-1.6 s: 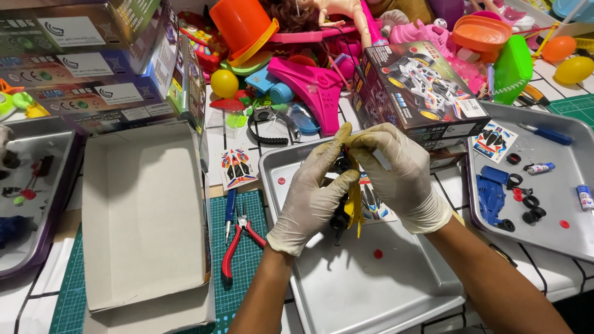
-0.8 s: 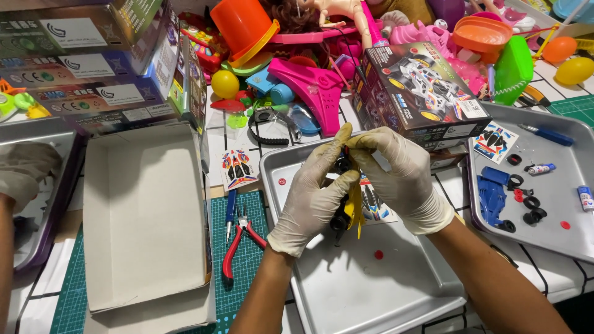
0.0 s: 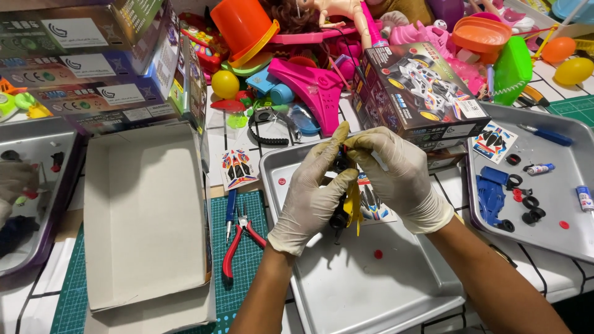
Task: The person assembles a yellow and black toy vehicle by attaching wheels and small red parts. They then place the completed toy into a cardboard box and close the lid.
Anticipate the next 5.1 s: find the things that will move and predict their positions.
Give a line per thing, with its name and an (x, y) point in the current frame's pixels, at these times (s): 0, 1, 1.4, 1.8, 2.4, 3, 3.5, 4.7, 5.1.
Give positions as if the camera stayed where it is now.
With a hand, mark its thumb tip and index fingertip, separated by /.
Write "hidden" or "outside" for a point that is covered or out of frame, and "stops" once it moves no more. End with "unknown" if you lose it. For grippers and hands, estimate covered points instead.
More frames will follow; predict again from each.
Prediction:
yellow and black toy car: (347, 192) (348, 193) (348, 192) (349, 193) (349, 191) (347, 191) (351, 193) (309, 167) (325, 152)
small metal screwdriver: hidden hidden hidden hidden (373, 149) (380, 156) (386, 159) hidden hidden
left hand: (356, 171)/(340, 125) (361, 173)/(344, 126) (355, 169)/(338, 124) (361, 174)/(345, 127) (361, 171)/(335, 122) (360, 168)/(338, 122) (366, 176)/(351, 130) (277, 150)/(265, 139) (299, 138)/(284, 134)
right hand: (350, 145)/(351, 146) (353, 145)/(355, 148) (351, 148)/(352, 143) (355, 146)/(355, 149) (362, 153)/(357, 135) (351, 145)/(357, 139) (362, 145)/(364, 141) (341, 177)/(337, 132) (360, 140)/(353, 117)

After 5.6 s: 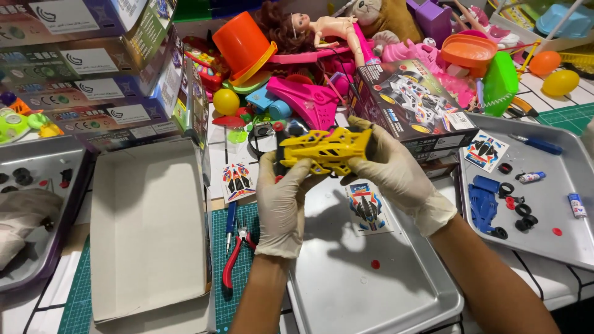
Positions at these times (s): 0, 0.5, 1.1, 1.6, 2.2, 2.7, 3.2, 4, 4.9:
yellow and black toy car: (325, 151) (350, 182) (277, 161) (313, 182) (343, 206) (345, 212) (349, 214) (329, 193) (329, 191)
small red roller: (375, 264) (375, 264) (372, 265) (359, 219) (340, 156) (339, 164) (342, 167) (302, 147) (301, 144)
small metal screwdriver: hidden hidden hidden (415, 219) (378, 149) hidden hidden (398, 254) (373, 186)
left hand: (312, 160)/(291, 150) (343, 174)/(337, 158) (285, 146)/(254, 137) (318, 170)/(301, 150) (356, 207)/(347, 167) (361, 214)/(352, 173) (363, 214)/(359, 168) (337, 184)/(329, 160) (340, 183)/(314, 141)
right hand: (343, 166)/(348, 122) (348, 170)/(358, 116) (375, 260)/(366, 242) (385, 224)/(382, 221) (348, 160)/(342, 149) (346, 162)/(335, 157) (351, 164)/(337, 158) (389, 264)/(385, 251) (368, 171)/(362, 166)

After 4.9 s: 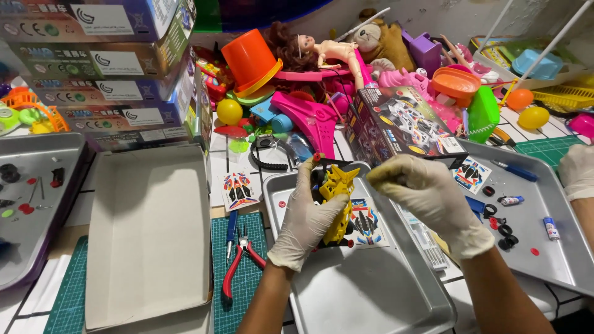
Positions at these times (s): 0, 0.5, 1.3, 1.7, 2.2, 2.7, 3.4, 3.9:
yellow and black toy car: (336, 204) (339, 201) (335, 186) stops
small red roller: (316, 158) (332, 163) (337, 161) (339, 159) (341, 160) (341, 160) hidden hidden
small metal screwdriver: (377, 201) (365, 158) (373, 162) (374, 164) (374, 166) stops
left hand: (349, 197)/(323, 155) (350, 205)/(333, 159) (344, 193)/(325, 145) (344, 194)/(327, 146) (345, 194)/(330, 146) (346, 194)/(331, 147) (342, 192)/(335, 145) (344, 194)/(336, 145)
right hand: (375, 187)/(370, 182) (339, 159)/(335, 154) (340, 157)/(348, 147) (341, 158)/(348, 152) (343, 159)/(349, 150) (347, 154)/(352, 148) (347, 156)/(348, 158) (341, 158)/(347, 156)

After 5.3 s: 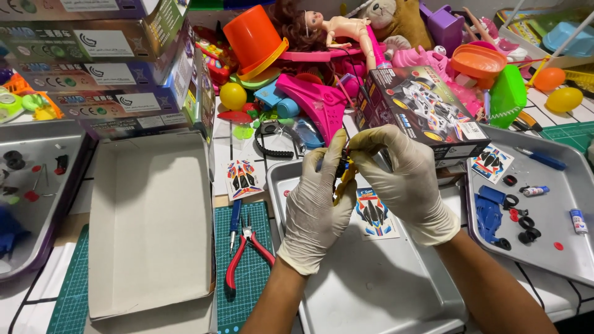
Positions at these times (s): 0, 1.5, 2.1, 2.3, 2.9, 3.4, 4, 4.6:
yellow and black toy car: (343, 178) (346, 173) (343, 176) (341, 176) (346, 176) (305, 156) (261, 156) (304, 175)
small red roller: hidden (352, 152) (349, 149) (350, 150) (353, 151) (287, 133) (213, 142) (260, 143)
small metal screwdriver: (381, 158) (384, 161) (385, 160) (386, 158) (383, 161) (394, 151) (363, 153) (341, 155)
left hand: (348, 179)/(340, 129) (345, 179)/(346, 131) (347, 180)/(340, 129) (347, 177)/(339, 130) (347, 181)/(348, 134) (315, 160)/(277, 118) (261, 146)/(209, 131) (318, 162)/(288, 139)
right hand: (352, 149)/(354, 142) (355, 149)/(360, 151) (352, 148)/(354, 141) (352, 149)/(355, 143) (357, 148)/(362, 150) (361, 141)/(362, 129) (292, 201)/(289, 198) (342, 177)/(336, 171)

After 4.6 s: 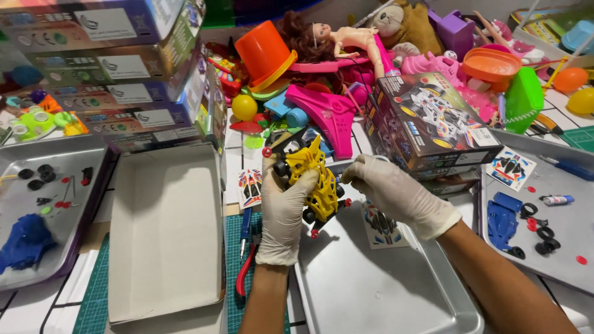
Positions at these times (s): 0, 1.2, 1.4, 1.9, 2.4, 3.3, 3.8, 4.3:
yellow and black toy car: (309, 183) (345, 206) (343, 204) (322, 191) (324, 189) (333, 197) (349, 198) (356, 196)
small red roller: (266, 152) (317, 173) (310, 168) (283, 156) (286, 159) (293, 160) (326, 188) hidden
small red roller: hidden (357, 156) (357, 154) (324, 140) (325, 139) (343, 143) (359, 157) (372, 160)
small metal screwdriver: (347, 162) hidden hidden hidden hidden hidden hidden (402, 171)
left hand: (323, 170)/(294, 148) (360, 209)/(347, 173) (355, 207)/(339, 170) (334, 176)/(316, 155) (327, 178)/(320, 158) (343, 187)/(330, 163) (372, 210)/(351, 151) (373, 211)/(359, 154)
right hand: (349, 183)/(342, 178) (366, 157)/(363, 152) (370, 152)/(365, 140) (410, 236)/(397, 230) (386, 265)/(388, 263) (414, 213)/(406, 210) (372, 154)/(371, 142) (369, 169)/(379, 154)

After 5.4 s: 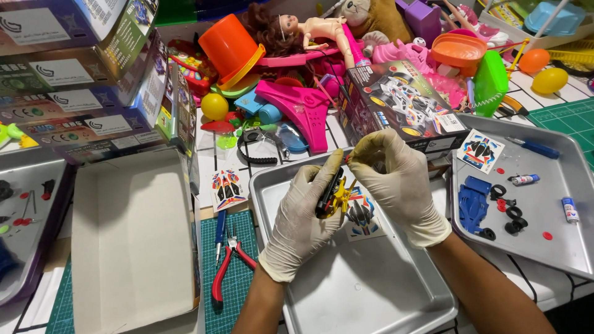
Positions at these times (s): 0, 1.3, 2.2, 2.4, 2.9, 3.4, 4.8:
right hand: (351, 164)/(358, 154) (349, 166)/(347, 148) (351, 159)/(351, 153) (351, 157)/(351, 154) (351, 160)/(346, 150) (347, 166)/(351, 152) (355, 163)/(350, 160)

